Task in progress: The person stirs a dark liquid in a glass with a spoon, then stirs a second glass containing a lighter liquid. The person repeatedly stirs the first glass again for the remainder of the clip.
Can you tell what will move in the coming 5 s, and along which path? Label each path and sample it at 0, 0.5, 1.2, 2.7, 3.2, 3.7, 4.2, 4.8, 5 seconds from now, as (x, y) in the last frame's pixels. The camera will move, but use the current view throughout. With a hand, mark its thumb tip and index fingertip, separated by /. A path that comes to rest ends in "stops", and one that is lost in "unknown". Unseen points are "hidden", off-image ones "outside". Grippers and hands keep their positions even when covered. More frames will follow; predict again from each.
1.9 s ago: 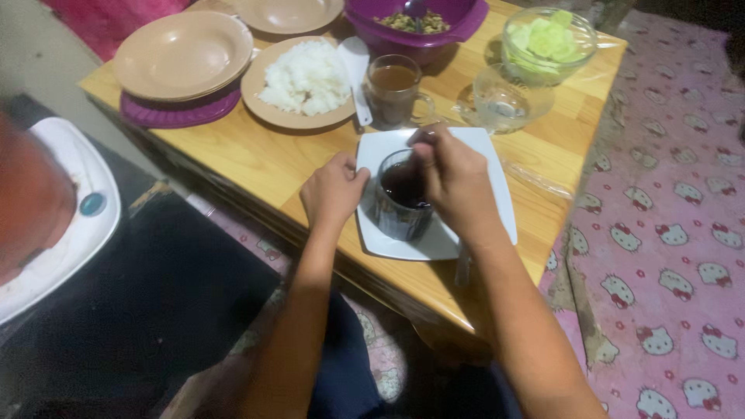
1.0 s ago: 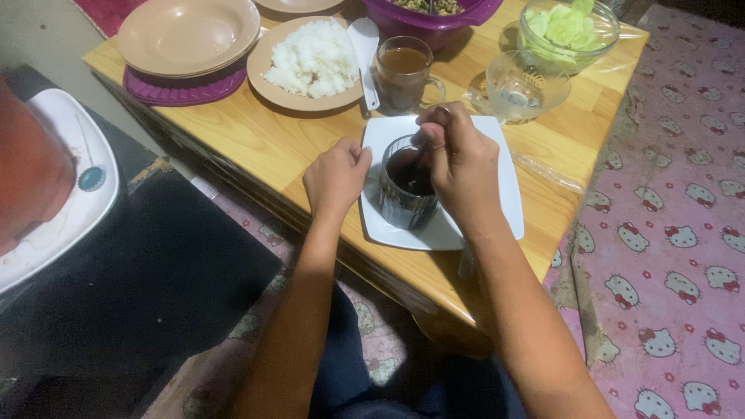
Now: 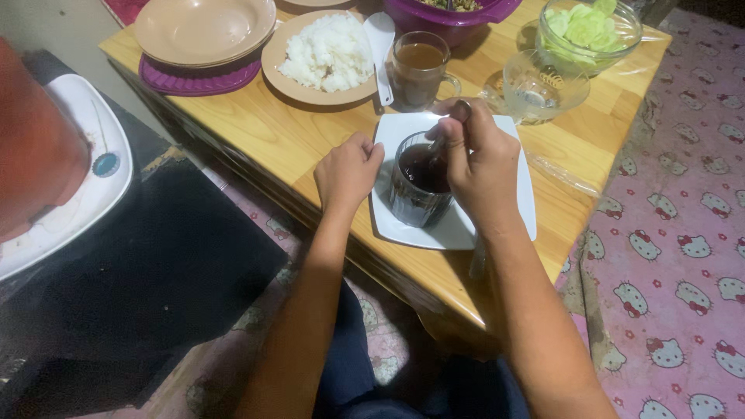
metal spoon with plain dark handle: (443, 137) (450, 137) (469, 137) (444, 138) (459, 136) (460, 136) (464, 134) (458, 134) (470, 139)
right hand: (445, 116)/(444, 113) (453, 114)/(454, 110) (485, 118)/(492, 101) (450, 118)/(451, 122) (465, 107)/(469, 118) (473, 100)/(471, 114) (488, 94)/(482, 106) (478, 102)/(472, 112) (488, 97)/(486, 109)

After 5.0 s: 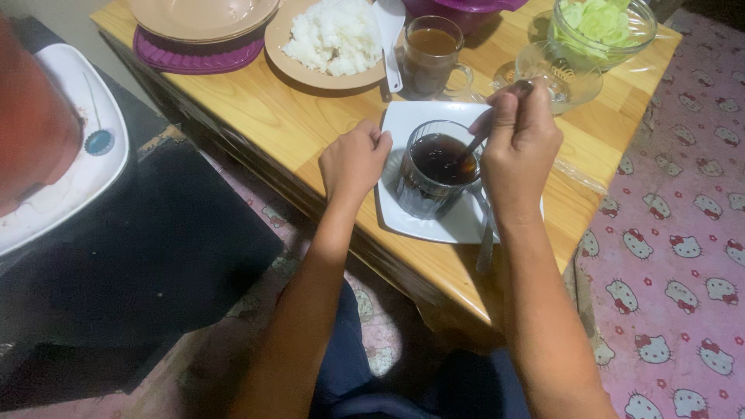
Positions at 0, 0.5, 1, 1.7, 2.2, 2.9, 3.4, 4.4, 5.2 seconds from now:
ribbed drinking glass of dark liquid: (438, 170) (438, 170) (438, 170) (438, 170) (438, 170) (438, 170) (438, 170) (448, 183) (452, 185)
metal spoon with plain dark handle: (484, 133) (488, 130) (493, 130) (507, 123) (497, 129) (504, 131) (491, 126) (504, 140) (495, 126)
left hand: (388, 133)/(377, 143) (389, 133)/(377, 144) (389, 133)/(377, 144) (390, 133)/(379, 144) (389, 132)/(378, 143) (392, 136)/(381, 145) (392, 137)/(380, 145) (405, 152)/(396, 142) (382, 162)/(370, 149)
right hand: (506, 89)/(502, 102) (507, 90)/(504, 103) (519, 86)/(506, 85) (587, 89)/(565, 88) (525, 87)/(509, 91) (536, 92)/(529, 82) (453, 134)/(490, 94) (429, 207)/(482, 143) (432, 230)/(464, 148)

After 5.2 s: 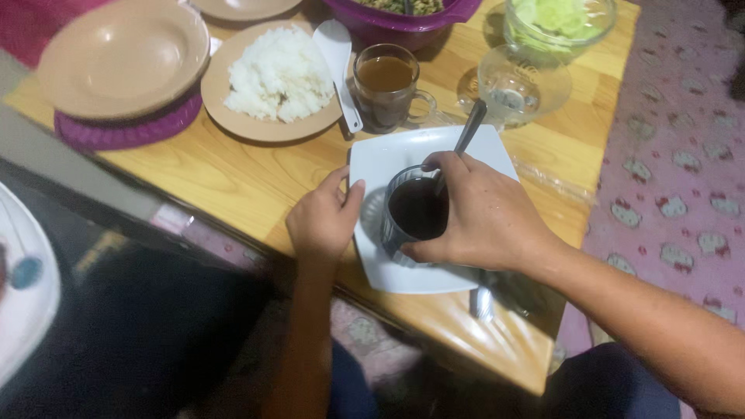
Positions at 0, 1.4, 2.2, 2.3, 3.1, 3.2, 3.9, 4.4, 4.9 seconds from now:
ribbed drinking glass of dark liquid: (418, 214) (235, 225) outside outside outside stops
metal spoon with plain dark handle: (460, 144) (272, 112) (29, 154) (25, 164) outside stops
left hand: (362, 184)/(350, 171) (191, 232)/(194, 235) outside outside outside outside outside outside outside
right hand: (413, 252)/(438, 164) (316, 226)/(307, 134) (93, 258)/(84, 167) (90, 269)/(80, 179) outside outside outside outside outside

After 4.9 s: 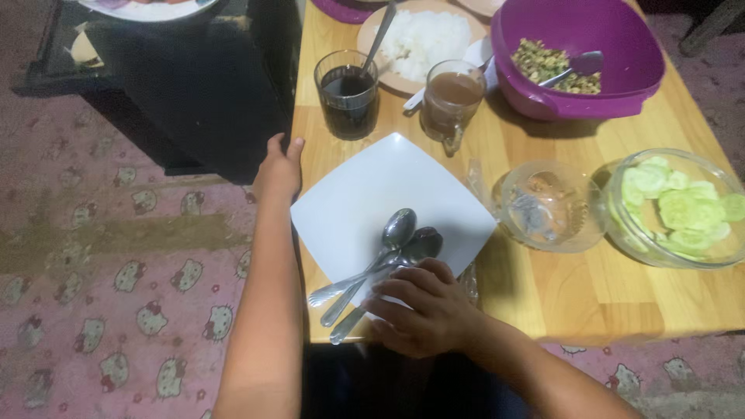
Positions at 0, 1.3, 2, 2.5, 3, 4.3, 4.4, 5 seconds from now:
metal spoon with ornate handle: (365, 275) (538, 73) (484, 54) (486, 67) (485, 63) (497, 60) (493, 62) (488, 60)
left hand: (297, 138)/(278, 135) (292, 130)/(283, 136) (293, 127)/(284, 137) (296, 126)/(293, 140) stops
right hand: (374, 321)/(367, 301) (541, 64)/(570, 49) (485, 55)/(504, 31) (486, 70)/(503, 46) (485, 67)/(497, 43) (498, 62)/(516, 42) (496, 61)/(512, 45) (492, 62)/(515, 33)

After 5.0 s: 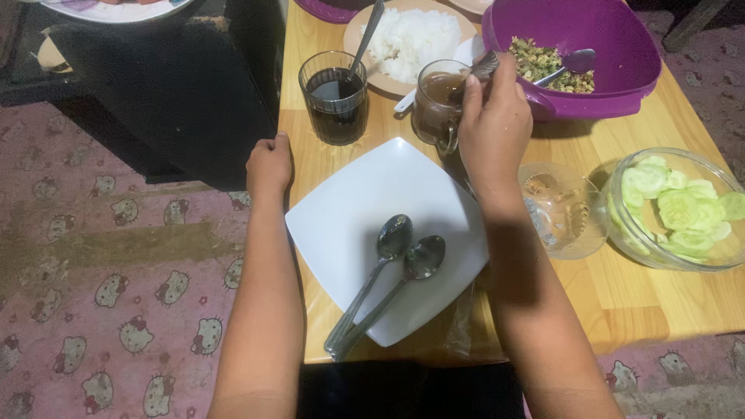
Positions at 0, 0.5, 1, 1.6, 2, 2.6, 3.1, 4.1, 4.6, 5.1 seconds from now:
right hand: (474, 78)/(495, 51) (474, 79)/(498, 47) (465, 83)/(479, 71) (472, 83)/(479, 77) (471, 83)/(478, 75) (473, 83)/(480, 76) (476, 86)/(483, 74) (479, 91)/(499, 63) (470, 91)/(481, 80) (467, 88)/(480, 77)

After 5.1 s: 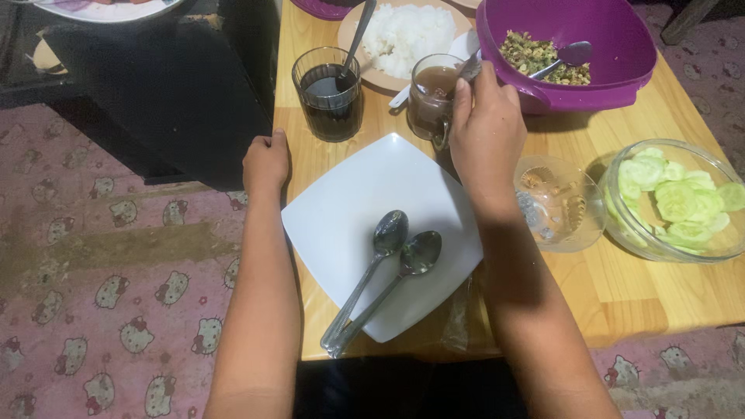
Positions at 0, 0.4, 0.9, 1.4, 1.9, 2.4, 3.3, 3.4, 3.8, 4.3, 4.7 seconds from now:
metal spoon with ornate handle: (462, 79) (458, 75) (469, 75) (469, 78) (468, 76) (485, 69) stops
left hand: (278, 130)/(275, 144) (277, 128)/(275, 144) (280, 129)/(277, 145) (277, 130)/(276, 145) (279, 130)/(278, 145) (288, 128)/(281, 135) (327, 137)/(304, 109) stops
right hand: (460, 83)/(473, 71) (456, 82)/(466, 77) (472, 80)/(480, 74) (468, 80)/(475, 72) (471, 79)/(480, 71) (498, 64)/(523, 18) (355, 35)/(367, 30) (357, 31)/(364, 36) (353, 23)/(357, 14) (353, 26)/(358, 14) (354, 32)/(360, 18)

